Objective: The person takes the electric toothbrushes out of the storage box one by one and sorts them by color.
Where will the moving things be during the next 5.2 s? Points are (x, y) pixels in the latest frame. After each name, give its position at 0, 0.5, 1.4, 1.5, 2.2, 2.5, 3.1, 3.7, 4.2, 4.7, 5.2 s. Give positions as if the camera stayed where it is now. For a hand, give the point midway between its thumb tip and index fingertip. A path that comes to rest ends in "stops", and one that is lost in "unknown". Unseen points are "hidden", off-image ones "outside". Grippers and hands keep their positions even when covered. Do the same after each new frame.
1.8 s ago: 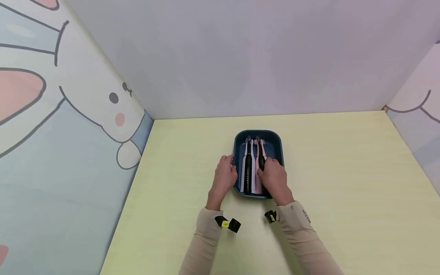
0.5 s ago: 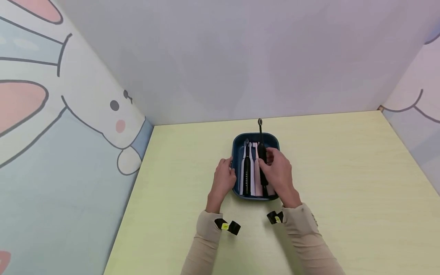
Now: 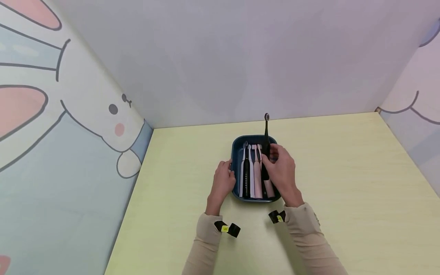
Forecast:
black electric toothbrush: (265, 150) (278, 139) (299, 129) (300, 129) (299, 132) (297, 134) stops
right hand: (268, 150) (280, 141) (303, 129) (303, 130) (302, 132) (301, 135) (300, 136) (300, 137) (303, 139) (302, 143) (271, 152)

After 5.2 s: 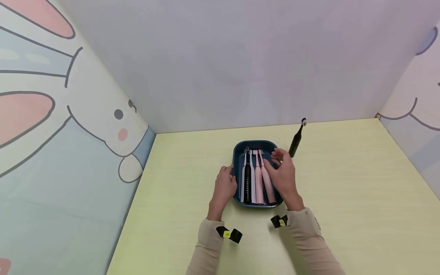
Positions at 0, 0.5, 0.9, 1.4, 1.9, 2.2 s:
right hand: (272, 156) (256, 167) (250, 172) (247, 176) stops

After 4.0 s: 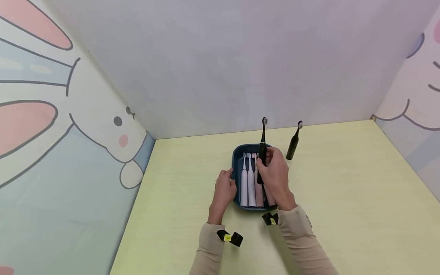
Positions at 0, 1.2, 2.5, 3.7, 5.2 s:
black electric toothbrush with silver ring: (263, 154) (306, 145) stops
right hand: (265, 154) (310, 146) (313, 144) (312, 146) (252, 171)

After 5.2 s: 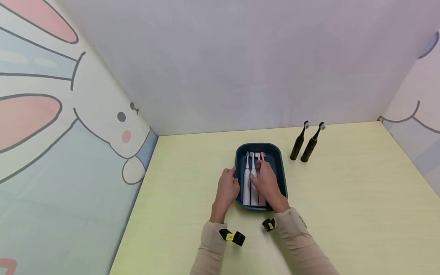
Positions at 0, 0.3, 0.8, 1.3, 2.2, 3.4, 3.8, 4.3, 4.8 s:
white electric toothbrush: (247, 180) (247, 180) (245, 176) (246, 180) (245, 180) (246, 172) (251, 166) (267, 156) (285, 151)
right hand: (255, 170) (249, 173) (246, 175) (244, 177) (243, 177) (246, 168) (251, 161) (268, 152) (288, 147)

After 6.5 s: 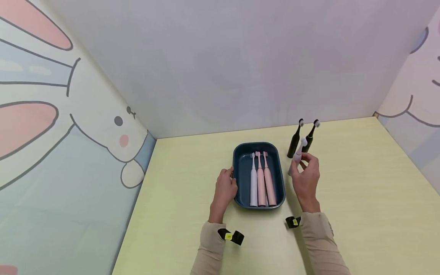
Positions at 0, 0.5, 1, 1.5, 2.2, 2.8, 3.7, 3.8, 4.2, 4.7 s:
right hand: (301, 159) (301, 160) (303, 161) (292, 166) (266, 169) (253, 176) (248, 181) stops

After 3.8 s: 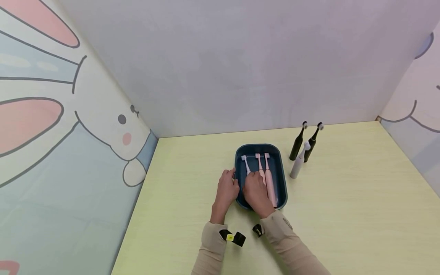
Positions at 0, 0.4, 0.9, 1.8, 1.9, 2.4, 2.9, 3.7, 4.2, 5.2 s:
white electric toothbrush: (251, 180) (250, 180) (249, 178) (259, 168) (262, 166) (285, 164) (312, 163) stops
right hand: (250, 182) (250, 182) (250, 182) (261, 168) (264, 168) (288, 167) (315, 167) (320, 163) (318, 163) (320, 166)

